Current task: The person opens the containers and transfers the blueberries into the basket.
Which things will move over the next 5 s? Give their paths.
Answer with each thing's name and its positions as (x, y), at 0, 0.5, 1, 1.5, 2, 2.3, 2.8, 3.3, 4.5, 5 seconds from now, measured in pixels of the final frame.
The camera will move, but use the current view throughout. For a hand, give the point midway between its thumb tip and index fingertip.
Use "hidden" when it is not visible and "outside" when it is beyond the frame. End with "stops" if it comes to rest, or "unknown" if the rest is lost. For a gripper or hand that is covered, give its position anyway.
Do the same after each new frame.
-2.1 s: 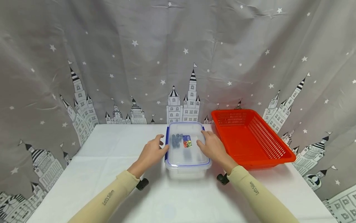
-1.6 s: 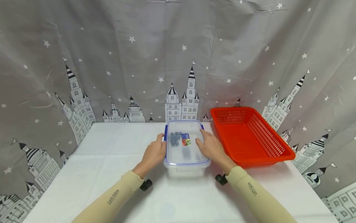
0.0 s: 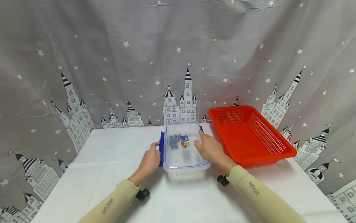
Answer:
clear plastic lid with blue rim: (185, 145) (185, 145) (185, 145) (185, 145) (185, 145) (185, 145) (186, 145) (185, 144) (185, 138) (182, 133)
left hand: (152, 146) (158, 140) (161, 140) (161, 140) (160, 140) (160, 143) (162, 145) (161, 144) (161, 138) (157, 133)

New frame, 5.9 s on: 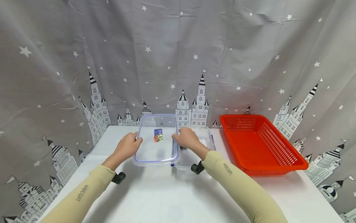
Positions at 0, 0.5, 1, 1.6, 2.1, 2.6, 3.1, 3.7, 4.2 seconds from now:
clear plastic lid with blue rim: (158, 138) (148, 141) (144, 146) (145, 152) stops
left hand: (133, 134) (124, 137) (120, 143) (122, 151) (123, 151) (134, 143) (154, 141) (172, 146) (173, 148)
right hand: (170, 136) (159, 140) (154, 144) (150, 149) (149, 145) (151, 137) (166, 129) (179, 129) (184, 128)

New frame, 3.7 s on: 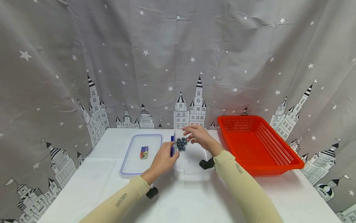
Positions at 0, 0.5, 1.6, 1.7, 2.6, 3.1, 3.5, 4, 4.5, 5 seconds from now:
blueberry: hidden hidden hidden hidden hidden hidden (183, 147) (182, 140) (183, 133) (196, 125)
right hand: (177, 130) (181, 129) (178, 134) (179, 135) (178, 147) (177, 148) (177, 147) (175, 142) (177, 133) (190, 126)

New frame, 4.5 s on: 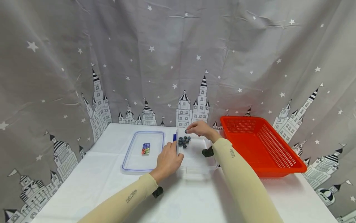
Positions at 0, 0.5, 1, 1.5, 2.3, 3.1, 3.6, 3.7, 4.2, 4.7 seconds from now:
blueberry: (186, 131) (199, 125) (220, 123) (235, 129) (244, 139) (242, 147) stops
right hand: (180, 131) (193, 125) (213, 123) (228, 129) (240, 139) (235, 135) (221, 127) (219, 127) (205, 125) (190, 128)

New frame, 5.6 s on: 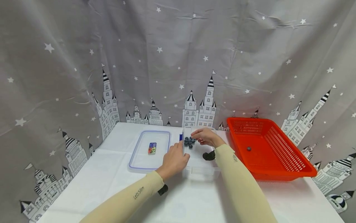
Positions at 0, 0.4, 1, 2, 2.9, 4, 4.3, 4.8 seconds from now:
blueberry: hidden hidden hidden hidden (190, 147) (193, 133) (196, 128) (209, 123)
right hand: (185, 137) (186, 141) (185, 144) (185, 147) (184, 148) (187, 133) (190, 129) (203, 123)

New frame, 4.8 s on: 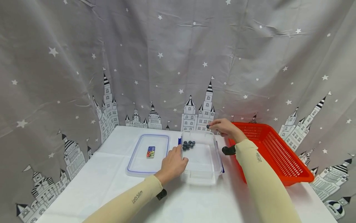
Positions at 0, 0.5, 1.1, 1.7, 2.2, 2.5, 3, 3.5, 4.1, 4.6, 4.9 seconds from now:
blueberry: (208, 126) (227, 127) (243, 137) (254, 147) (256, 151) (251, 154) (251, 154) hidden hidden hidden hidden
right hand: (202, 127) (221, 128) (237, 138) (251, 148) (252, 151) (251, 150) (244, 141) (230, 133) (216, 130) (203, 130) (196, 130)

